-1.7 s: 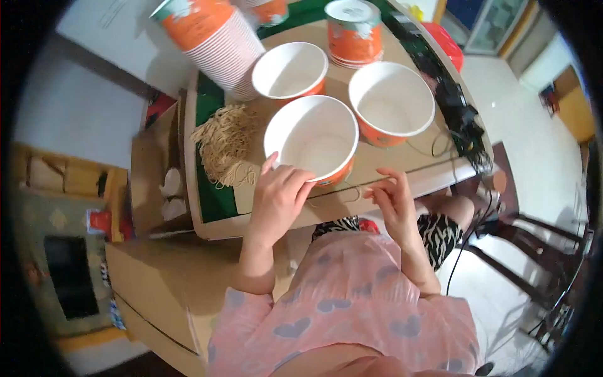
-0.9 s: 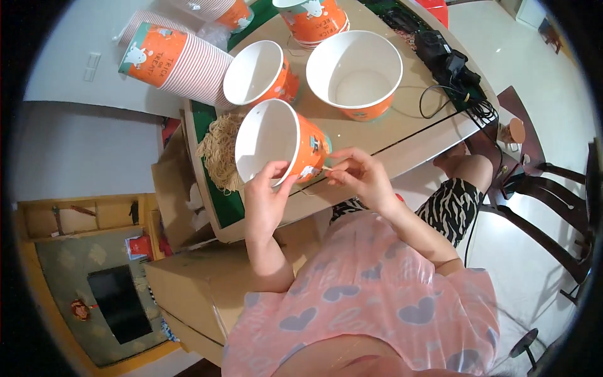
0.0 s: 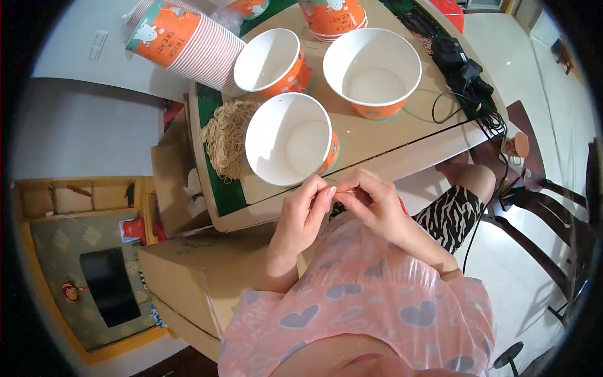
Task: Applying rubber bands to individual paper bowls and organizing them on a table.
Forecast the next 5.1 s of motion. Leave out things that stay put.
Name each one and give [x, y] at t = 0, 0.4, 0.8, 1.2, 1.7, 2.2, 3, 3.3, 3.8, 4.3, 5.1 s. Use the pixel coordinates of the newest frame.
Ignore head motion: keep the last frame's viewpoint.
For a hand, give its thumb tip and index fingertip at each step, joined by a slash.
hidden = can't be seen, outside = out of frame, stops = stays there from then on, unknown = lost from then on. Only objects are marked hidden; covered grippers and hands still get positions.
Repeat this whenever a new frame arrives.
orange paper bucket: [291, 139] [291, 139] [286, 130] [297, 143] [283, 134] [286, 136] [295, 122] stops
piece of tan twine: [336, 190] [329, 192] [329, 178] [334, 183] [315, 161] [316, 164] [340, 169] [342, 172] [333, 166] [332, 165] [338, 154]
left hand: [328, 189]/[324, 199] [318, 196]/[319, 195] [291, 178]/[290, 169] [323, 182]/[324, 176] [297, 163]/[295, 151] [298, 168]/[299, 151] [333, 140]/[330, 130] [319, 135]/[322, 129] [325, 153]/[322, 170] [323, 156]/[321, 174] [316, 146]/[317, 142]
right hand: [339, 198]/[340, 192] [333, 197]/[332, 191] [339, 180]/[341, 177] [337, 181]/[338, 176] [326, 165]/[328, 160] [327, 165]/[328, 161] [344, 142]/[345, 139] [339, 144]/[340, 141] [338, 169]/[340, 163] [335, 168]/[336, 163] [341, 155]/[344, 152]

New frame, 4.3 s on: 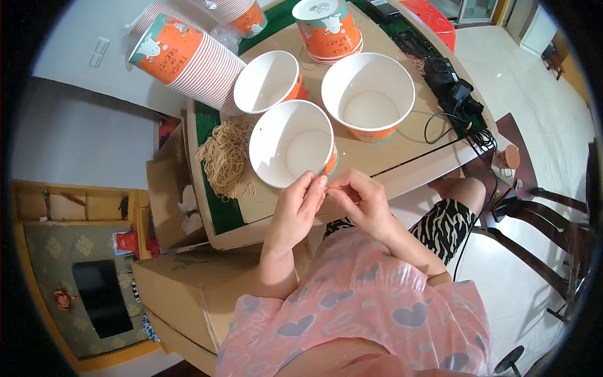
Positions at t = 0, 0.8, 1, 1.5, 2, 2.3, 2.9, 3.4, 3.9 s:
orange paper bucket: [293, 144] [293, 144] [293, 143] [294, 143] [292, 149] [289, 157] stops
piece of tan twine: [329, 188] [334, 176] [333, 175] [335, 195] [333, 183] [337, 172] [337, 160] [331, 170] [327, 169]
left hand: [320, 179]/[319, 196] [313, 169]/[315, 165] [313, 164]/[317, 154] [317, 165]/[321, 157] [318, 164]/[317, 162] [321, 162]/[321, 161] [332, 161]/[331, 156] [329, 149]/[336, 153] [332, 155]/[339, 166]
right hand: [332, 190]/[333, 185] [337, 177]/[340, 174] [337, 169]/[341, 167] [334, 170]/[339, 166] [343, 168]/[341, 159] [343, 173]/[340, 157] [338, 163]/[327, 144] [348, 160]/[341, 146] [352, 159]/[352, 155]

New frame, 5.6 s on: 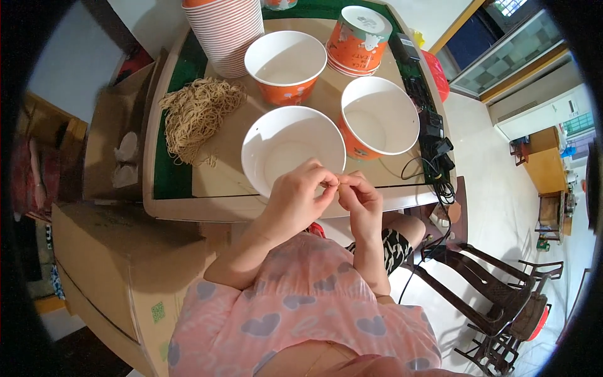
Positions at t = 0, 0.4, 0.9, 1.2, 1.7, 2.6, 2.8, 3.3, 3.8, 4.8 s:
left hand: [333, 187]/[331, 183] [331, 183]/[329, 179] [330, 181]/[330, 176] [334, 182]/[333, 177] [330, 182]/[330, 177] [329, 178]/[325, 174] [329, 175]/[326, 173] [328, 179]/[328, 165] [329, 182]/[335, 171] [323, 183]/[323, 176]

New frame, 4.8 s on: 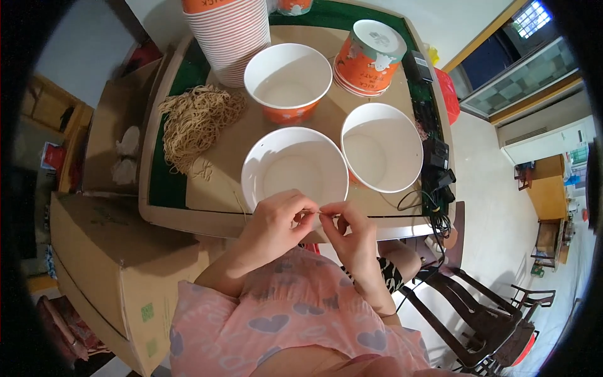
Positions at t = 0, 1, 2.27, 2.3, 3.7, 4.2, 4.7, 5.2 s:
orange paper bucket: [295, 175] [302, 178] [288, 180] [286, 180] [342, 149] [333, 152] [316, 155] [316, 155]
piece of tan twine: [318, 212] [325, 205] [334, 189] [333, 189] [316, 192] [308, 192] [322, 201] [307, 181]
left hand: [312, 216]/[313, 210] [315, 204]/[307, 198] [226, 206]/[238, 193] [228, 206]/[239, 193] [317, 213]/[326, 207] [308, 212]/[312, 206] [321, 228]/[329, 216] [327, 228]/[323, 228]
right hand: [323, 218]/[327, 210] [329, 211]/[331, 209] [348, 198]/[345, 192] [348, 196]/[347, 189] [334, 218]/[332, 213] [389, 211]/[388, 202] [365, 230]/[371, 225] [329, 234]/[334, 226]

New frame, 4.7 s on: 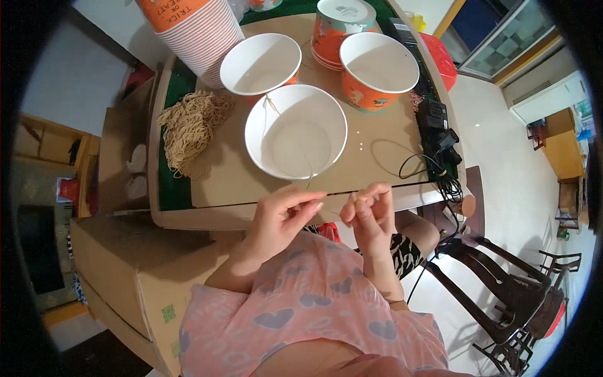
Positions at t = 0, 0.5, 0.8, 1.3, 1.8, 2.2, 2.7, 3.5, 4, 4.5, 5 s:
orange paper bucket: [296, 132] [296, 132] [296, 132] [294, 133] [297, 132] [293, 131] [290, 130] [291, 136] [290, 136] [291, 136] [309, 132]
piece of tan twine: [310, 176] [293, 159] [292, 159] [278, 133] [281, 131] [277, 124] [280, 144] [264, 119] [269, 122] [272, 132] [298, 125]
left hand: [313, 204]/[320, 191] [319, 204]/[315, 204] [320, 195]/[315, 196] [312, 165]/[320, 159] [316, 164]/[317, 161] [318, 158]/[316, 153] [298, 175]/[295, 162] [325, 168]/[322, 164] [320, 167]/[317, 161] [319, 188]/[313, 186] [311, 188]/[307, 186]
right hand: [359, 200]/[364, 194] [325, 210]/[329, 201] [326, 204]/[327, 200] [328, 177]/[329, 175] [326, 177]/[328, 172] [331, 166]/[332, 156] [327, 161]/[331, 156] [339, 164]/[336, 154] [328, 165]/[330, 161] [327, 163]/[329, 157] [326, 171]/[329, 167]

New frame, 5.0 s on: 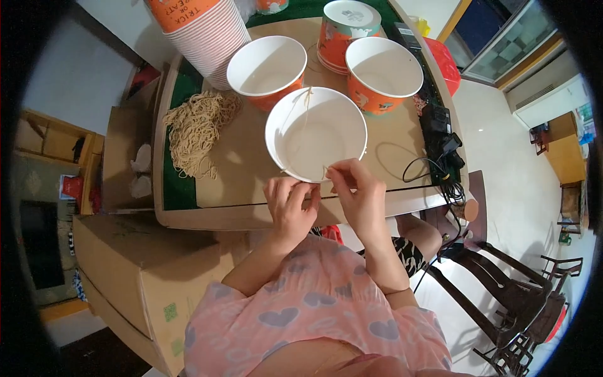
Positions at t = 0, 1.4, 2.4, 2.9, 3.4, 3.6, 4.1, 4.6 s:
orange paper bucket: [316, 135] [305, 151] [302, 154] [301, 154] [300, 153] [301, 158] stops
piece of tan twine: [305, 127] [285, 138] [273, 148] [273, 147] [273, 148] [269, 154] stops
left hand: [317, 191]/[312, 188] [323, 190]/[322, 187] [329, 174]/[330, 177] [326, 180]/[327, 177] [327, 183]/[326, 180] [328, 184]/[327, 178] [327, 186]/[330, 181] [327, 185]/[333, 174]
right hand: [332, 173]/[335, 170] [336, 181]/[339, 177] [340, 185]/[339, 171] [338, 188]/[336, 172] [338, 186]/[339, 174] [338, 183]/[341, 178] stops

